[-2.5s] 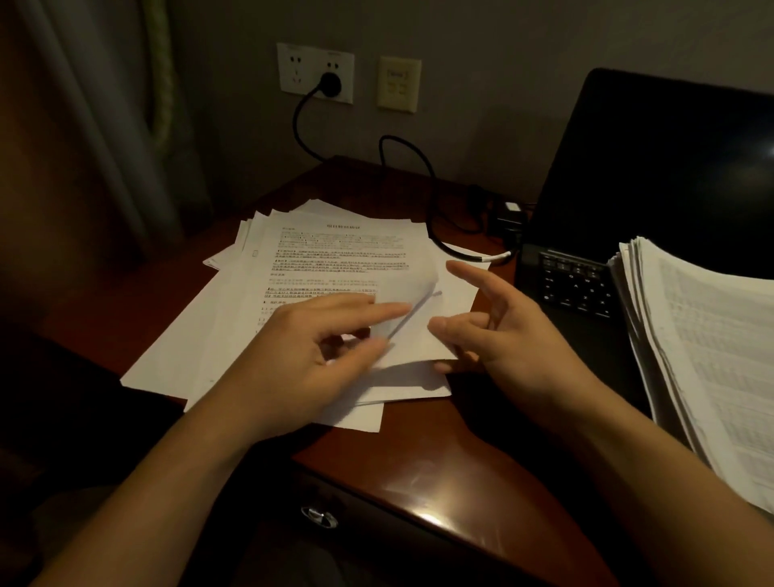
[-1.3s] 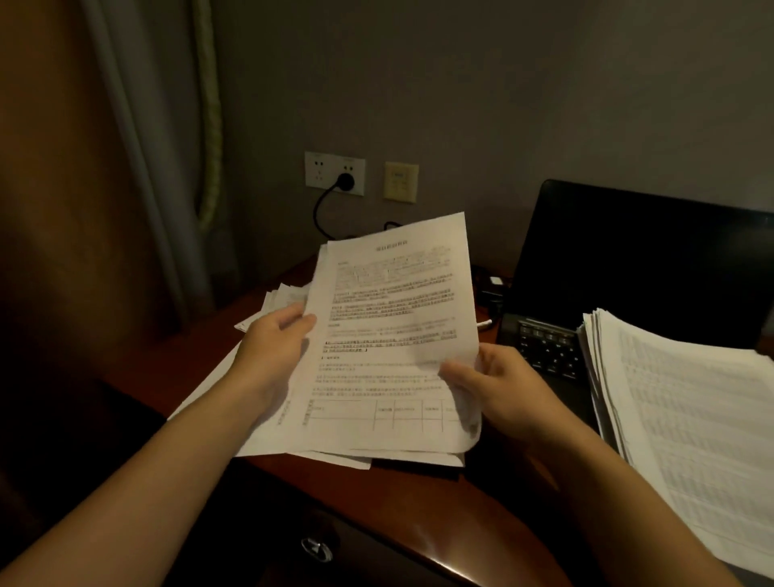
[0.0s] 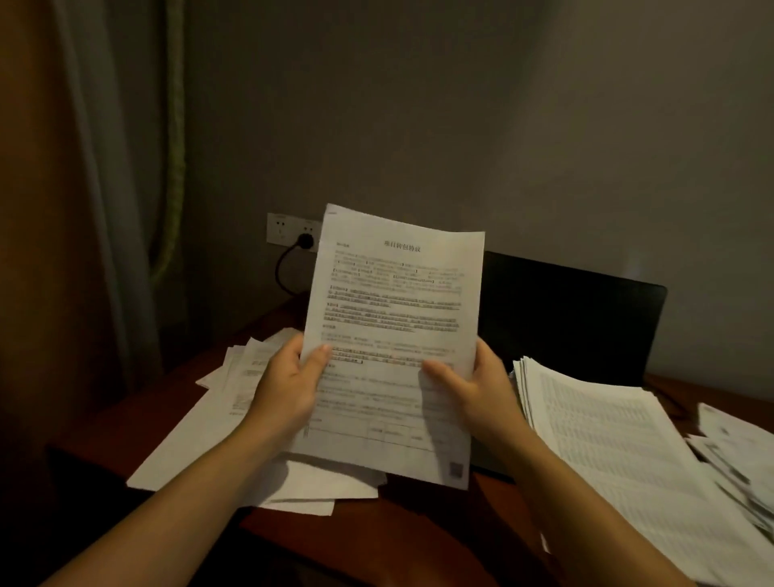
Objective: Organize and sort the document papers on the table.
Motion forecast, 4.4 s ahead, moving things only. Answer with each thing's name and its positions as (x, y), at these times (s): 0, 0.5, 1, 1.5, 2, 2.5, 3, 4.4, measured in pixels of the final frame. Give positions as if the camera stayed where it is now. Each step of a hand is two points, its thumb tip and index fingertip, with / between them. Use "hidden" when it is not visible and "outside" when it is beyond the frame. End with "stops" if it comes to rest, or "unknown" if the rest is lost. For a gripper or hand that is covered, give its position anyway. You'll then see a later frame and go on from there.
stapled document with dense text: (393, 345) (559, 421) (604, 470) (596, 466) (603, 449) stops
sheets with round star stamp: (248, 393) (248, 393) (248, 393) (248, 393) (248, 393) (307, 412) (337, 434) (322, 408)
left hand: (327, 343)/(336, 337) (507, 402)/(507, 361) (567, 436)/(570, 400) (569, 434)/(555, 418) (475, 410)/(466, 394) (313, 405)/(294, 375) (308, 412)/(296, 379) (358, 481)/(364, 421)
right hand: (426, 361)/(437, 337) (632, 421)/(642, 391) (683, 467)/(691, 433) (669, 458)/(663, 441) (524, 410)/(514, 400) (391, 389)/(390, 386) (351, 406)/(375, 410) (367, 446)/(386, 467)

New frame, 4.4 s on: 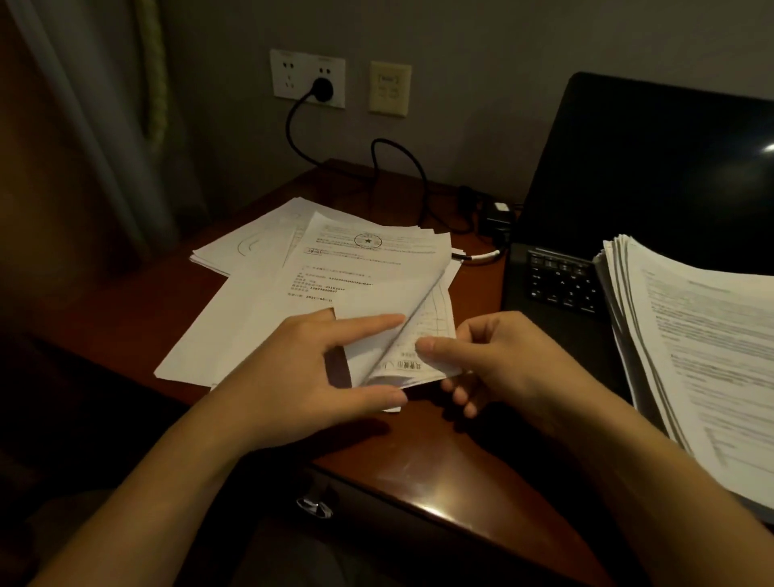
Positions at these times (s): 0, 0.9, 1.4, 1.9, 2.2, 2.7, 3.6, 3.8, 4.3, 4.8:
sheets with round star stamp: (357, 297) (367, 298) (384, 284) (411, 302) (421, 266) (465, 189) (605, 273) (705, 306) (747, 374) (732, 383)
left hand: (407, 392)/(412, 315) (365, 322)/(372, 246) (378, 335)/(362, 228) (347, 273)/(331, 227) (315, 208)/(329, 219) (349, 111)/(344, 115) (540, 244)/(523, 194) (640, 269)/(628, 212) (710, 333)/(701, 288) (701, 340)/(678, 320)
right hand: (417, 346)/(439, 370) (432, 335)/(426, 359) (468, 269)/(421, 299) (464, 315)/(460, 282) (489, 292)/(488, 252) (535, 212)/(561, 187) (730, 281)/outside outside outside outside

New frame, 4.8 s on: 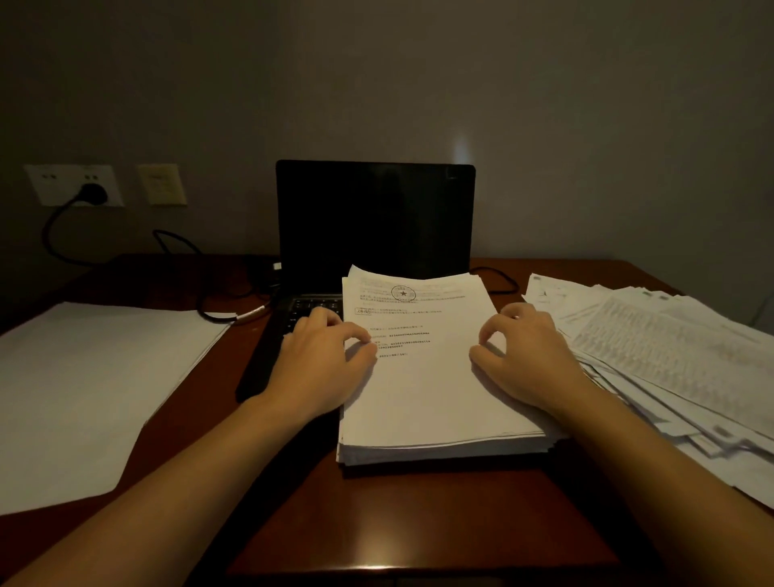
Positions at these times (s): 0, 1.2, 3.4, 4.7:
sheets with round star stamp: (426, 361) (367, 345) stops
sheets with large outlined 5: hidden outside outside (111, 402)
blank white sheet: (79, 399) (15, 417) (85, 417) hidden
left hand: (373, 339)/(369, 327) outside outside (61, 411)/(75, 371)
right hand: (468, 342)/(476, 334) (64, 408)/(118, 365) (135, 351)/(143, 368) (173, 366)/(192, 358)

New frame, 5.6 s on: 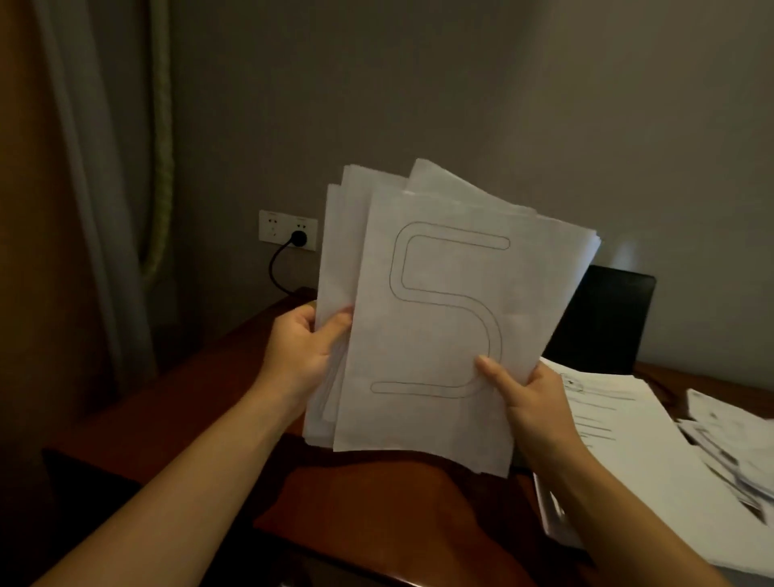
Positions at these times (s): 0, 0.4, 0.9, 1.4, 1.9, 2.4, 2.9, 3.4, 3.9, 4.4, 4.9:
sheets with large outlined 5: (441, 321) (458, 332) (516, 388) (628, 450) (631, 469) (631, 468) (632, 462) (628, 450) (482, 411) (363, 292) (350, 312)
thick stack of printed papers: (556, 520) (556, 520) (556, 520) (556, 520) (556, 520) (692, 563) (684, 556) (669, 527) (493, 428) (362, 293) (346, 312)
left hand: (354, 303)/(354, 308) (373, 342)/(368, 328) (446, 372)/(454, 358) (564, 420)/(569, 401) (580, 459)/(577, 442) (582, 461)/(574, 441) (559, 433)/(564, 417) (559, 450)/(514, 387) (434, 391)/(429, 372) (309, 298)/(298, 290) (298, 296)/(288, 280)
right hand: (482, 355)/(489, 345) (509, 378)/(516, 366) (589, 403)/(584, 389) (718, 459)/(703, 430) (726, 494)/(741, 476) (717, 477)/(705, 490) (722, 509)/(711, 509) (716, 522)/(699, 483) (548, 469)/(541, 416) (397, 317)/(415, 294) (385, 304)/(406, 284)

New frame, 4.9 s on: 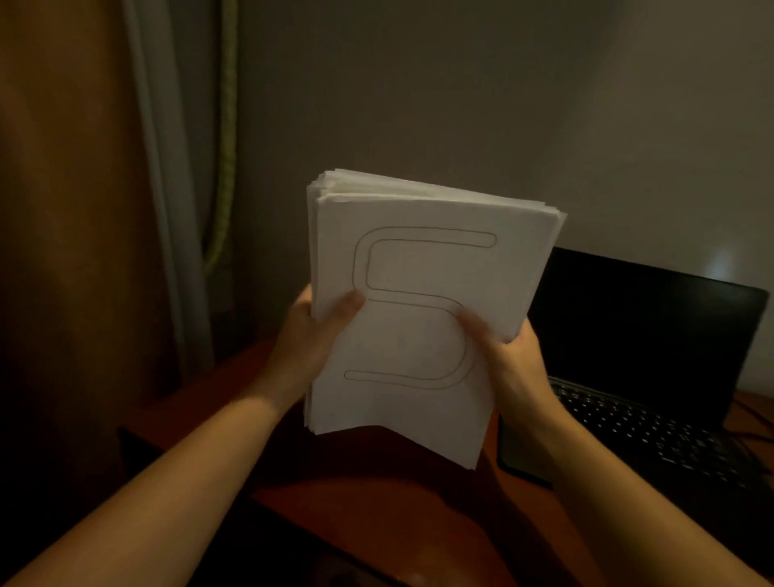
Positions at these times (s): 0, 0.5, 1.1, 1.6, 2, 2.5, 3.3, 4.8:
sheets with large outlined 5: (417, 315) (421, 307) (397, 336) (399, 333) (401, 340) (399, 338) (406, 297) (352, 369)
thick stack of printed papers: (417, 315) (417, 306) (394, 332) (398, 332) (400, 341) (398, 338) (408, 296) (351, 374)
left hand: (367, 295)/(354, 277) (374, 322)/(360, 324) (358, 267)/(352, 244) (331, 304)/(317, 287) (331, 338)/(318, 313) (335, 355)/(317, 330) (370, 265)/(353, 209) (304, 321)/(278, 338)
right hand: (457, 308)/(477, 287) (438, 345)/(455, 322) (427, 312)/(418, 286) (466, 324)/(476, 303) (451, 361)/(469, 334) (446, 368)/(458, 350) (457, 276)/(459, 262) (370, 354)/(402, 325)

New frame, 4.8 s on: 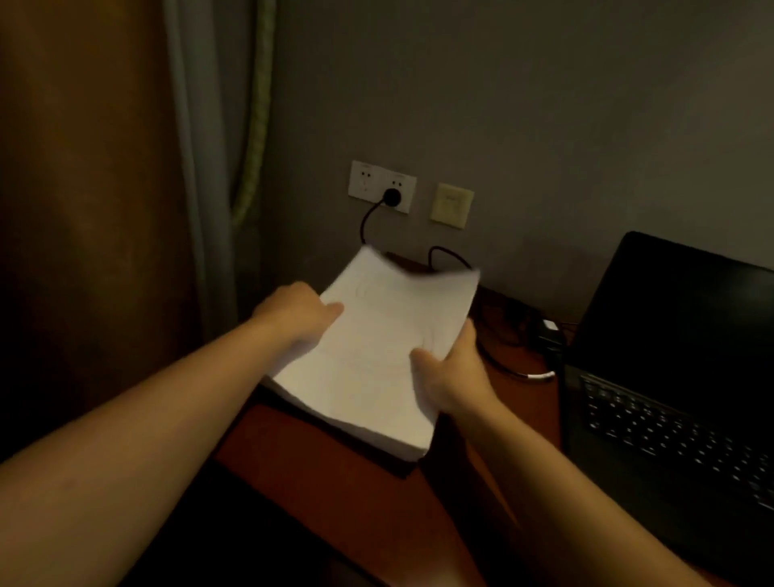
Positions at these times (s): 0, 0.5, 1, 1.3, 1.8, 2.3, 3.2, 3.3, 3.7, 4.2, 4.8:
sheets with large outlined 5: (381, 345) (367, 339) (366, 324) (368, 321) (351, 302) stops
thick stack of printed papers: (381, 351) (365, 348) (362, 335) (365, 331) (347, 314) stops
loose papers topped by a printed table: hidden hidden hidden hidden outside outside outside outside outside outside (715, 508)
left hand: (343, 296)/(312, 312) (327, 312)/(329, 287) (330, 298)/(330, 278) (339, 304)/(332, 281) (494, 347)/(479, 308) outside outside outside outside outside (592, 351)/(532, 298)
right hand: (419, 343)/(456, 312) (412, 341)/(417, 324) (405, 328)/(417, 317) (405, 327)/(420, 315) (562, 377)/(580, 337) outside outside outside outside outside outside/(725, 495)

